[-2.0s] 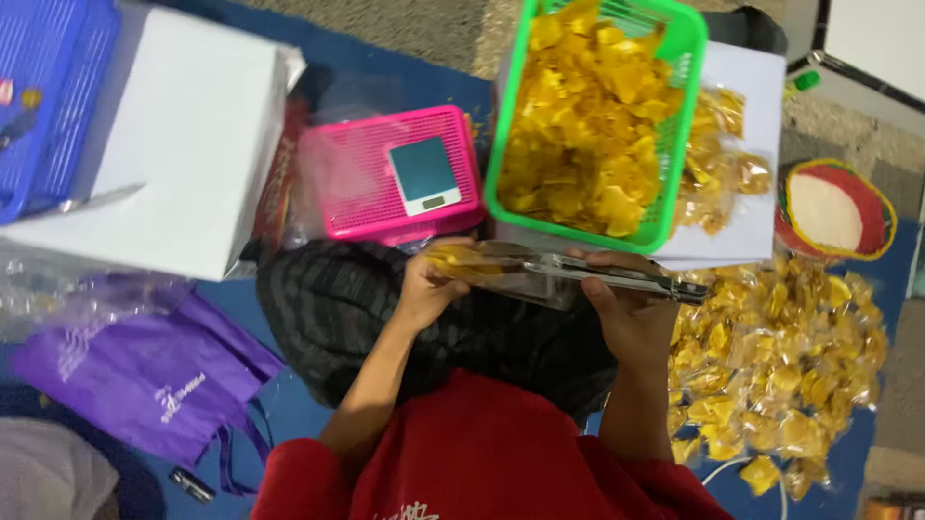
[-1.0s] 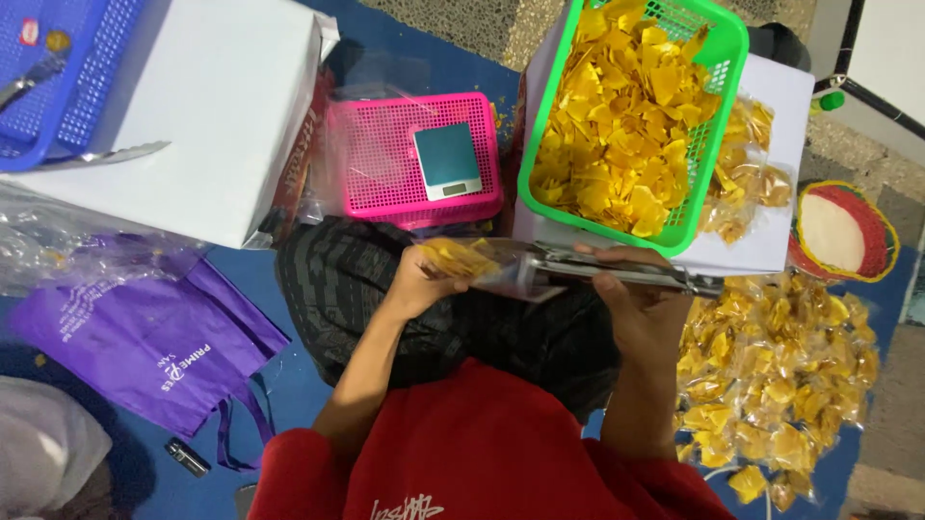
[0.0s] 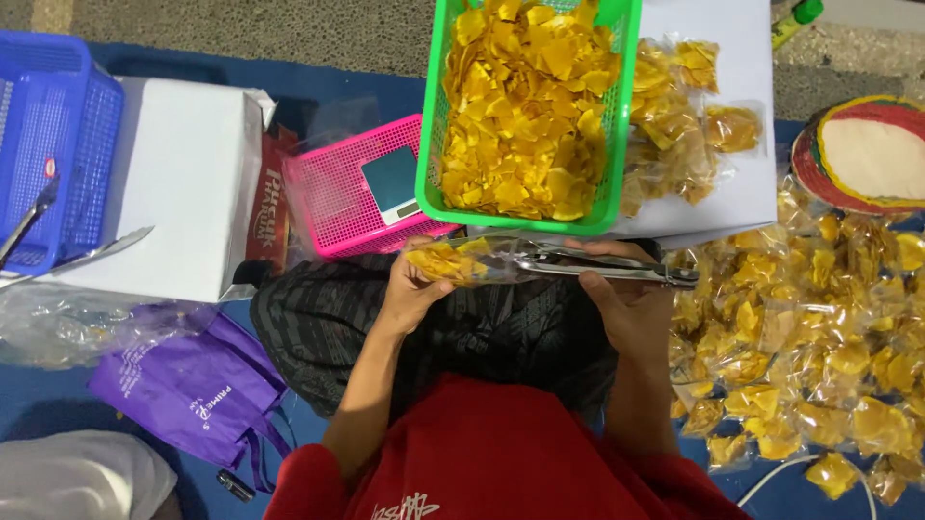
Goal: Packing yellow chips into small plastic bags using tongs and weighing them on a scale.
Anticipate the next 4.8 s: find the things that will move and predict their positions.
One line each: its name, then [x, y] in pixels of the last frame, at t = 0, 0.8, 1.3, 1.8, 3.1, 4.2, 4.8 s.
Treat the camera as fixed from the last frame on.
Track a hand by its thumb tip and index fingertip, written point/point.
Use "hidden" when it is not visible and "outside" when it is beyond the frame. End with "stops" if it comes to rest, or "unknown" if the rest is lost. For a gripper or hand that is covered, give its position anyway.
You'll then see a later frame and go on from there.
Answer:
metal tongs: [593, 264] [554, 261] [541, 256] [546, 253] [538, 259] [598, 235] [608, 210]
small clear plastic bag of chips: [462, 261] [437, 263] [439, 263] [440, 252] [429, 256] [374, 247] [422, 380]
left hand: [454, 286]/[437, 247] [423, 280]/[422, 261] [429, 279]/[431, 249] [422, 274]/[417, 245] [400, 270]/[410, 244] [345, 249]/[361, 238] [387, 392]/[403, 340]
right hand: [578, 272]/[586, 250] [564, 266]/[570, 252] [548, 256]/[553, 245] [559, 254]/[562, 244] [549, 263]/[551, 254] [616, 248]/[629, 227] [587, 224]/[644, 194]

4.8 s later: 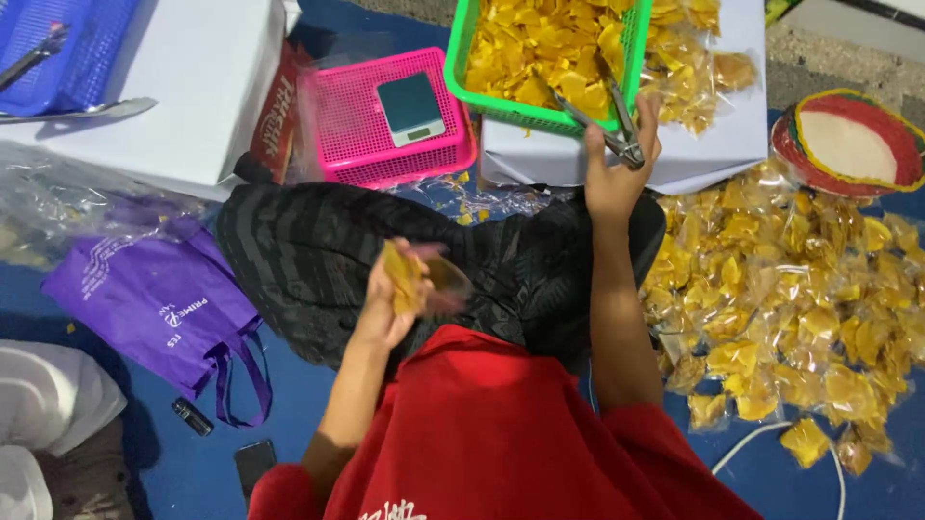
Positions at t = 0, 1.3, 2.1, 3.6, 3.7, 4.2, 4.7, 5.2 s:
metal tongs: [607, 116] [581, 127] hidden [628, 46] [629, 53] [619, 64] [624, 4] outside
small clear plastic bag of chips: [419, 280] [464, 357] [448, 366] [401, 227] [399, 212] [399, 197] [402, 198] [409, 192]
left hand: [385, 280]/[403, 245] [434, 361]/[440, 322] [418, 364]/[433, 326] [382, 226]/[396, 200] [374, 219]/[381, 199] [358, 193]/[389, 178] [373, 186]/[397, 190] [383, 180]/[412, 174]
right hand: [588, 129]/[639, 100] [576, 140]/[593, 120] [637, 119]/[656, 121] [592, 75]/[630, 20] [592, 87]/[633, 27] [590, 75]/[615, 49] [608, 18]/outside outside

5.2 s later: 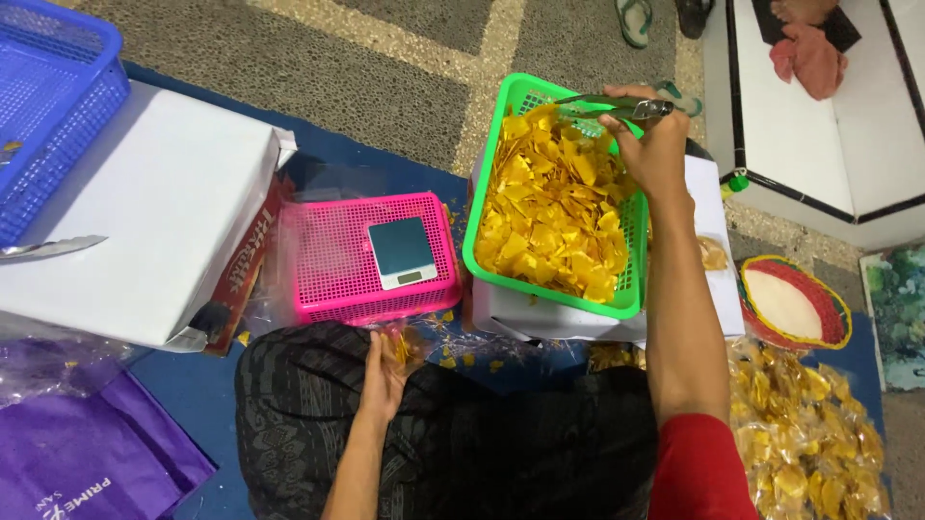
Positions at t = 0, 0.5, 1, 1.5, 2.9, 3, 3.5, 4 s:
metal tongs: [610, 108] [601, 108] [652, 187] [566, 307] [538, 323] [532, 323] [514, 322] [494, 329]
small clear plastic bag of chips: [400, 347] [407, 348] [399, 351] [378, 356] [396, 370] stops
yellow chip: hidden hidden [527, 165] [437, 324] [439, 355] [439, 358] [407, 351] hidden
left hand: [373, 335]/[404, 325] [379, 336]/[413, 327] [372, 347]/[391, 341] [347, 362]/[365, 340] [378, 367]/[371, 352] [380, 368]/[374, 351] [366, 364]/[370, 347] [364, 366]/[377, 346]
right hand: [600, 120]/[610, 92] [592, 119]/[594, 98] [665, 192]/[680, 179] [567, 319]/[578, 294] [524, 329]/[529, 313] [523, 330]/[526, 313] [494, 331]/[502, 316] [470, 341]/[482, 331]

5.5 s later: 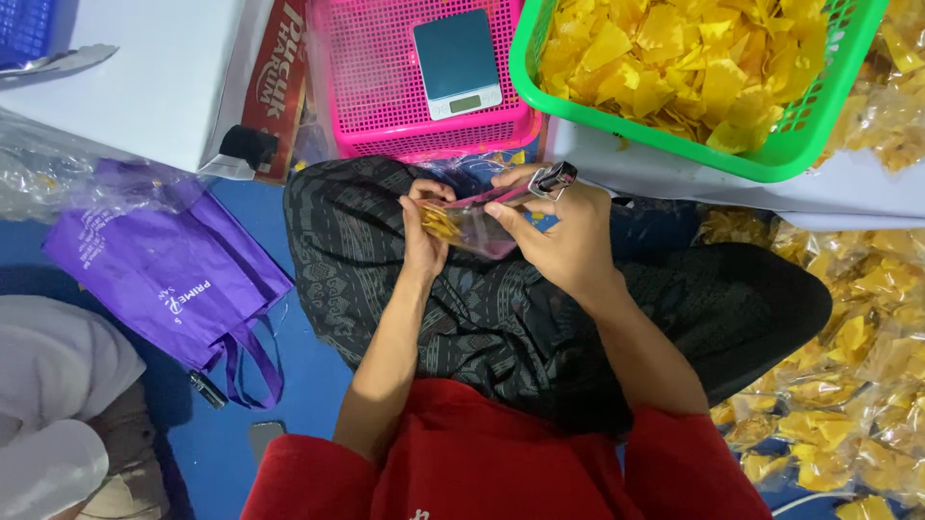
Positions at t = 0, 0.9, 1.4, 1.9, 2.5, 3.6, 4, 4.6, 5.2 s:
metal tongs: [509, 192] [523, 195] [510, 204] [520, 206] [537, 218] [492, 226] [543, 212] [810, 155] [805, 102]
small clear plastic bag of chips: [462, 227] [453, 226] [441, 222] [445, 219] [433, 222] [433, 222] [459, 211] [444, 192] [451, 185]
left hand: [397, 196]/[434, 190] [387, 198]/[427, 183] [377, 199]/[426, 182] [381, 194]/[421, 194] [370, 197]/[415, 193] [384, 196]/[429, 194] [404, 193]/[442, 182] [402, 187]/[447, 165] [411, 171]/[438, 171]
right hand: [486, 201]/[496, 199] [499, 205]/[509, 186] [482, 211]/[493, 203] [498, 211]/[508, 189] [504, 229]/[517, 206] [484, 235]/[477, 216] [517, 227]/[524, 201] [741, 179]/[868, 137] [735, 114]/[858, 58]

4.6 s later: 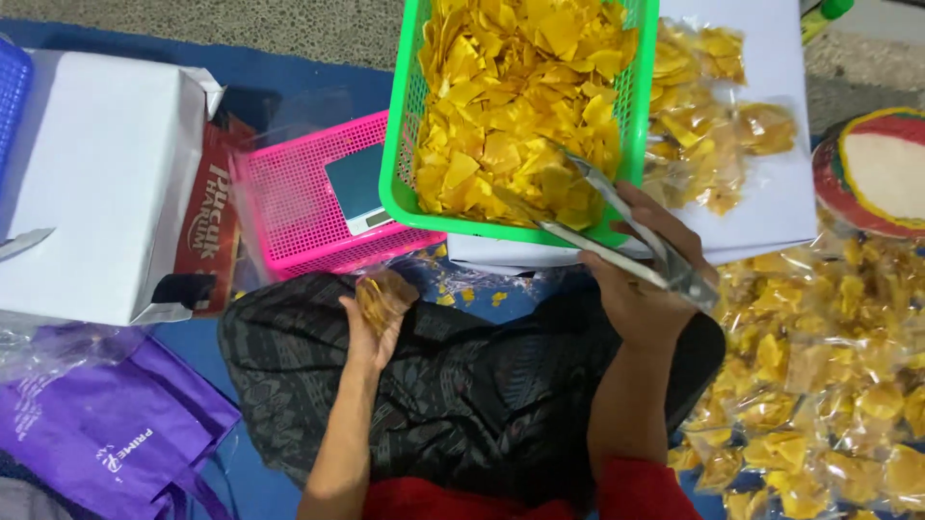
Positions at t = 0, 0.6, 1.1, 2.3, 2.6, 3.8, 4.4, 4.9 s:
metal tongs: [614, 231] [586, 200] [554, 205] [617, 48] outside [641, 36] [705, 51] [681, 33]
small clear plastic bag of chips: [383, 298] [391, 289] [396, 283] [405, 280] [402, 279] [416, 274] stops
yellow chip: hidden hidden hidden hidden hidden hidden [550, 92] [521, 72]
left hand: [342, 300]/[383, 274] [352, 284]/[378, 279] [345, 282]/[372, 274] [362, 270]/[389, 263] [371, 270]/[392, 262] [377, 264]/[402, 253] stops
right hand: [579, 254]/[641, 215] [550, 213]/[603, 170] [516, 213]/[566, 174] [578, 74]/[622, 15] outside [616, 74]/outside [715, 45]/[760, 11] [690, 21]/outside

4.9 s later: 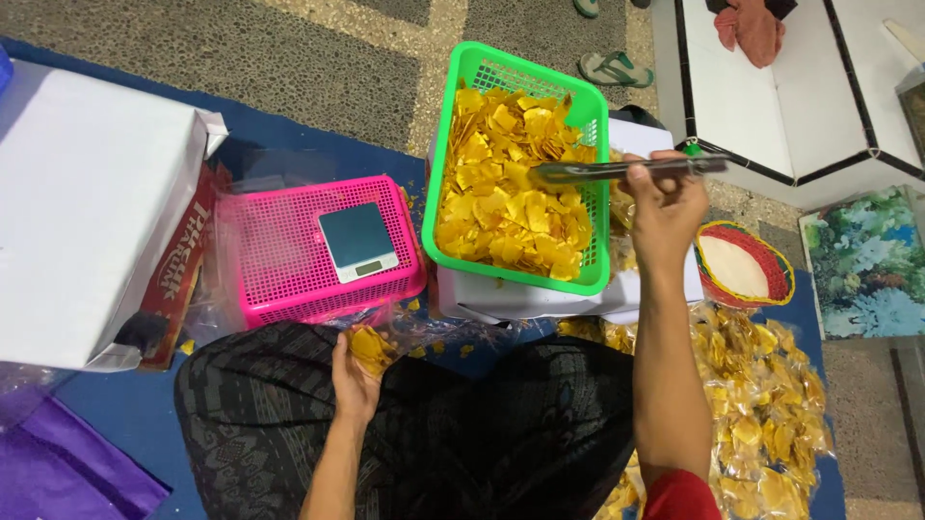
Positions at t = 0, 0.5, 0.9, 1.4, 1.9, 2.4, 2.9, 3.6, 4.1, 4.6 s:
metal tongs: [629, 169] [582, 277] [525, 314] [507, 318] [498, 327] [489, 327] [487, 328] [479, 326] [464, 342] [466, 345]
small clear plastic bag of chips: [374, 344] [380, 348] [388, 350] [400, 352] [397, 350] [395, 352] [393, 352] [399, 349] [397, 359] [406, 365]
yellow chip: [520, 175] [453, 285] [413, 334] [402, 349] [411, 344] hidden hidden hidden hidden hidden
left hand: [338, 334]/[361, 326] [358, 353]/[359, 333] [356, 355]/[355, 333] [372, 357]/[367, 332] [375, 357]/[365, 336] [374, 356]/[366, 332] [371, 360]/[367, 335] [376, 359]/[373, 331] [368, 361]/[364, 334] [377, 369]/[386, 338]
right hand: [636, 163]/[657, 153] [592, 272]/[609, 258] [524, 315]/[548, 301] [502, 325]/[526, 308] [487, 340]/[515, 325] [480, 341]/[501, 337] [481, 337]/[496, 326] [472, 331]/[486, 322] [460, 350]/[475, 337] [463, 351]/[477, 342]

